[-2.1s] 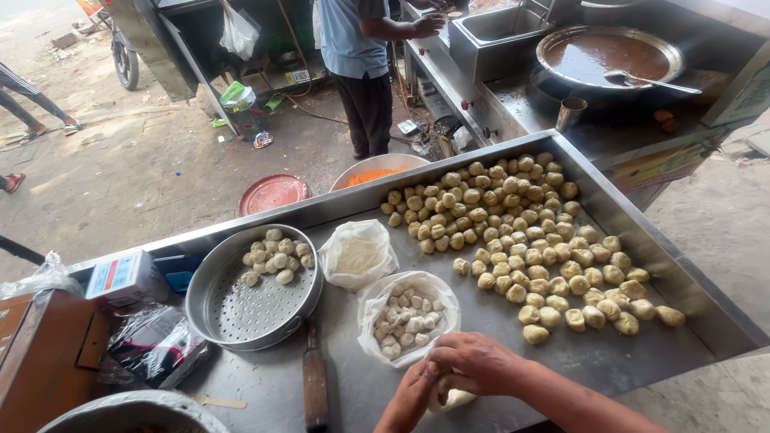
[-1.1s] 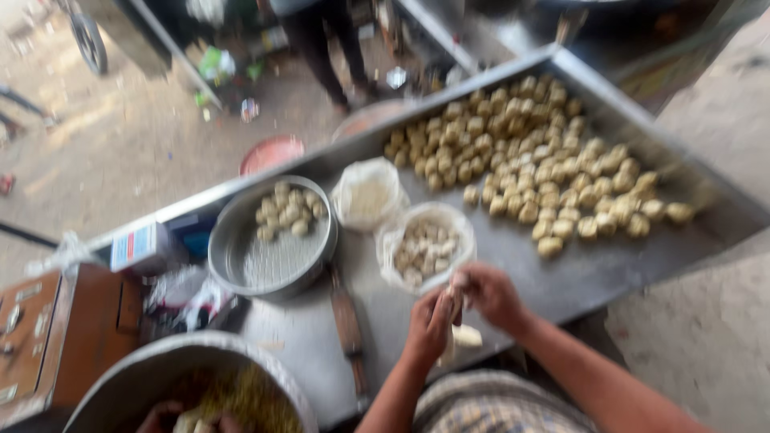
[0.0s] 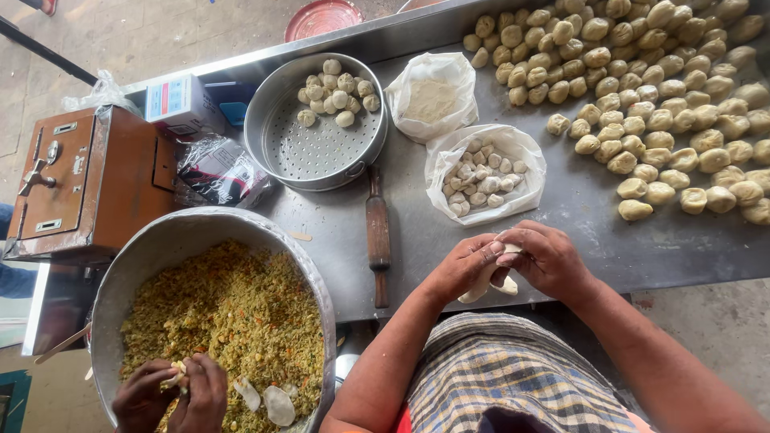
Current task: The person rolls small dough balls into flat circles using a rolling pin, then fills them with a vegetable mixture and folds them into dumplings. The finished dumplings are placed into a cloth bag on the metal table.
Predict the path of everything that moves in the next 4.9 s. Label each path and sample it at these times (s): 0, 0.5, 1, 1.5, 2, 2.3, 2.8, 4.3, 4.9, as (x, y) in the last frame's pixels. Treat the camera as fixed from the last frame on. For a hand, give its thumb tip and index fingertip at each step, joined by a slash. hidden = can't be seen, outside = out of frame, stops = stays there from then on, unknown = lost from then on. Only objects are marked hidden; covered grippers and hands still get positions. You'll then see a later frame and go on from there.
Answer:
long roll of white dough: (486, 275) (490, 271) (472, 273) (465, 280) (483, 284) (484, 284) (486, 270) (488, 273) (469, 272)
left hand: (500, 244)/(514, 254) (490, 252)/(497, 253) (452, 229)/(476, 227) (440, 229)/(467, 225) (480, 246)/(494, 242) (488, 249)/(495, 266) (481, 238)/(496, 245) (492, 240)/(500, 254) (448, 231)/(466, 227)
right hand: (500, 258)/(502, 239) (519, 204)/(514, 201) (522, 123)/(497, 148) (478, 195)/(475, 183) (481, 270)/(472, 241) (486, 268)/(472, 241) (520, 203)/(512, 204) (505, 213)/(501, 209) (494, 133)/(482, 149)

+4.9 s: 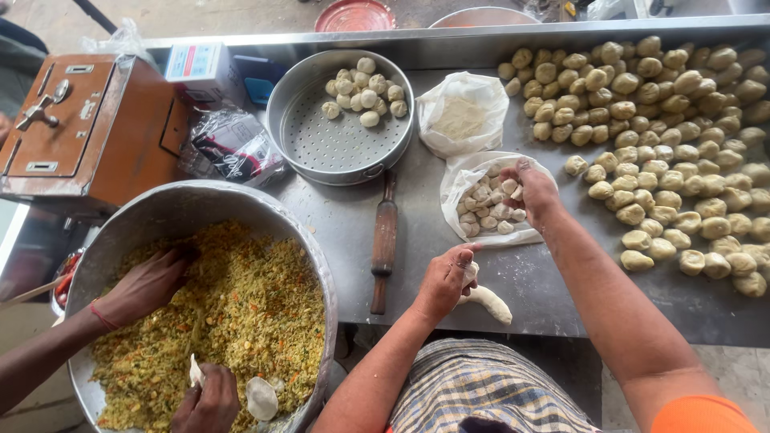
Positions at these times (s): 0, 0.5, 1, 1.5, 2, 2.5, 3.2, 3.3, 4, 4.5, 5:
long roll of white dough: (479, 293) (464, 292) (463, 276) (458, 284) (463, 287) (466, 290) (466, 297) (469, 292) (490, 304) (495, 298) (499, 291)
left hand: (468, 249)/(482, 248) (441, 237)/(462, 237) (457, 254)/(442, 217) (447, 258)/(443, 230) (452, 266)/(454, 243) (457, 272)/(461, 249) (446, 241)/(465, 234) (447, 240)/(458, 224) (500, 266)/(498, 286) (504, 267)/(513, 274) (491, 249)/(504, 235)
right hand: (523, 161)/(506, 173) (514, 161)/(508, 164) (461, 131)/(454, 121) (495, 181)/(487, 174) (493, 196)/(487, 180) (495, 205)/(488, 188) (520, 207)/(514, 197) (510, 219)/(505, 194) (493, 283)/(487, 257) (532, 227)/(527, 224) (495, 284)/(493, 259)

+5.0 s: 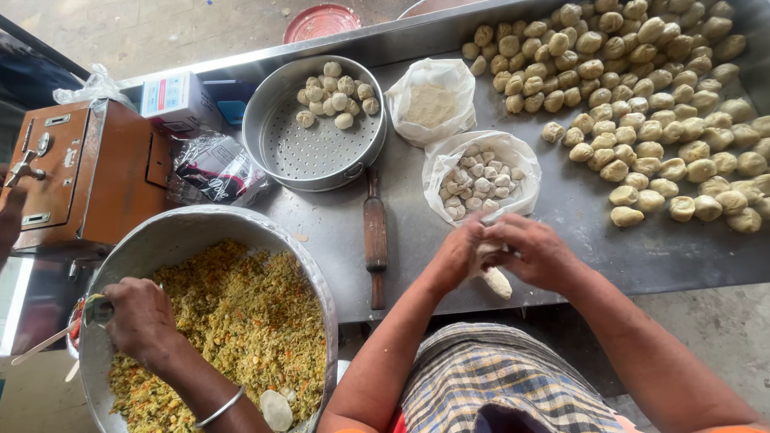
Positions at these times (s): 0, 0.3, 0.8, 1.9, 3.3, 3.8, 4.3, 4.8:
long roll of white dough: (491, 268) (495, 280) (494, 274) (496, 286) (509, 288) (496, 280) (481, 280) (475, 280)
left hand: (476, 229)/(489, 213) (497, 247)/(503, 263) (488, 243)/(502, 249) (495, 256)/(501, 272) (504, 258)/(514, 271) (502, 248)/(508, 263) (471, 237)/(485, 230) (453, 231)/(467, 219)
right hand: (486, 263)/(480, 238) (494, 266)/(487, 242) (521, 209)/(519, 204) (496, 278)/(481, 247) (505, 278)/(492, 247) (511, 228)/(508, 223) (515, 139)/(503, 147) (494, 168)/(487, 172)

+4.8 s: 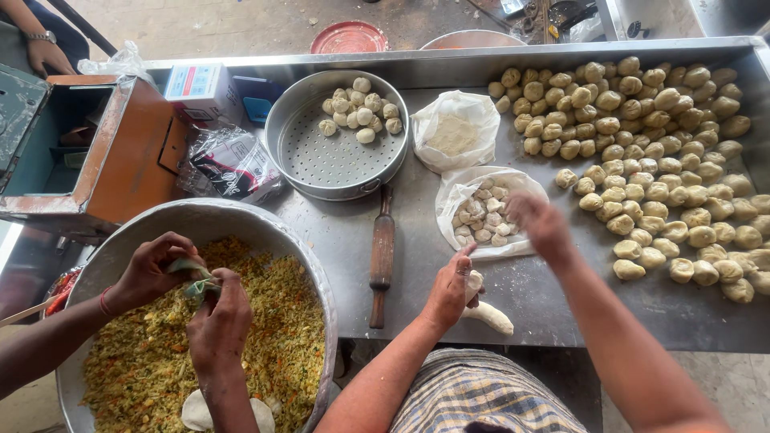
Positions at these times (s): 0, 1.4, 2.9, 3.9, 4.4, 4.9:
long roll of white dough: (479, 309) (486, 298) (479, 304) (498, 299) (482, 298) (489, 297)
left hand: (465, 257)/(477, 247) (474, 259)/(475, 233) (472, 265)/(487, 267) (504, 274)/(511, 291) (478, 267)/(492, 258) (479, 267)/(483, 237)
right hand: (510, 201)/(502, 204) (502, 306)/(491, 270) (535, 181)/(503, 188) (513, 274)/(512, 267) (524, 264)/(512, 252) (502, 293)/(493, 266)

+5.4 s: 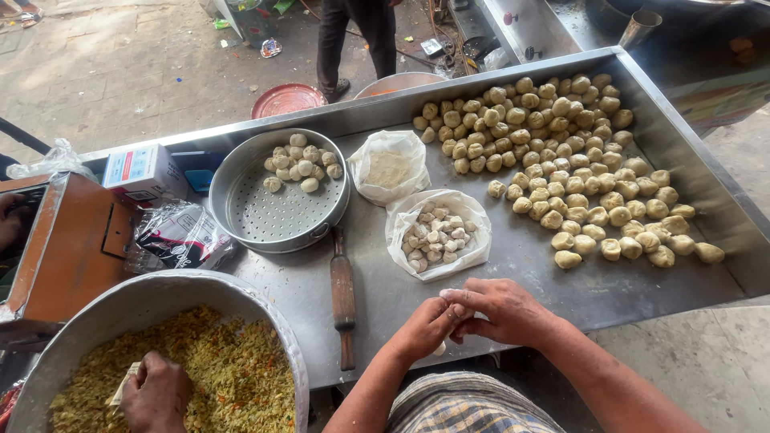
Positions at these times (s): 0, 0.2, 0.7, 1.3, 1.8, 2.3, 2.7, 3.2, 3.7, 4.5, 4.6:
long roll of white dough: (442, 340) (442, 342) (452, 306) (432, 310) (441, 317) (452, 323) (446, 301) (437, 296) (442, 327) (447, 312) (450, 314)
left hand: (464, 303)/(471, 318) (456, 300)/(468, 317) (447, 288)/(465, 293) (424, 283)/(444, 284) (428, 293)/(442, 270) (454, 292)/(464, 309) (439, 283)/(454, 274) (415, 283)/(428, 253) (445, 291)/(456, 296) (451, 292)/(465, 296) (456, 298)/(466, 312)
right hand: (461, 331)/(446, 296) (455, 314)/(452, 298) (486, 244)/(481, 241) (473, 191)/(454, 203) (450, 320)/(438, 296) (462, 298)/(461, 289) (490, 281)/(477, 272) (459, 294)/(445, 275) (459, 292)/(458, 281) (457, 307)/(457, 296) (460, 309)/(458, 291)

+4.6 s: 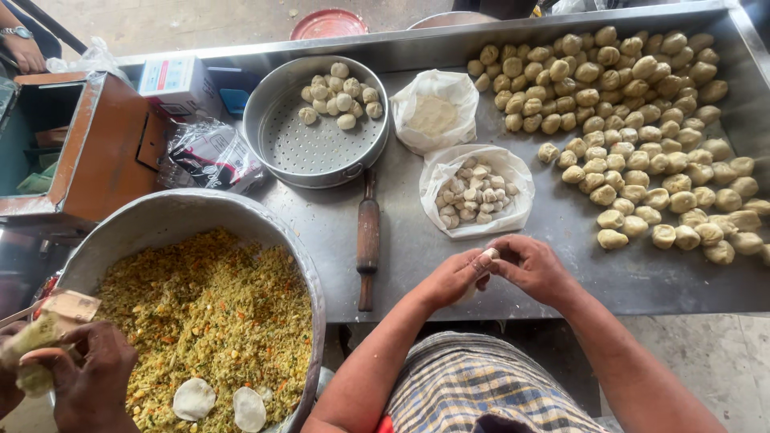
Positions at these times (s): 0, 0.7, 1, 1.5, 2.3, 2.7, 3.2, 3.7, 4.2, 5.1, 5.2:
long roll of white dough: (478, 269) (490, 258) (470, 255) (475, 273) (467, 263) (455, 267) (465, 263) (469, 283) (486, 266) (468, 283) (467, 286)
left hand: (487, 255)/(494, 269) (491, 251)/(499, 267) (465, 230)/(482, 226) (486, 250)/(495, 264) (465, 240)/(477, 243) (451, 240)/(463, 242) (450, 233)/(453, 214) (491, 253)/(495, 272) (487, 251)/(497, 264) (484, 254)/(491, 269) (484, 253)/(488, 275)
right hand: (490, 266)/(489, 248) (499, 243)/(499, 238) (522, 244)/(509, 229) (486, 268)/(482, 245) (467, 175)/(466, 180) (453, 164)/(445, 160) (475, 274)/(464, 245) (488, 271)/(479, 244) (503, 219)/(499, 220) (484, 279)/(471, 247) (483, 274)/(474, 252)

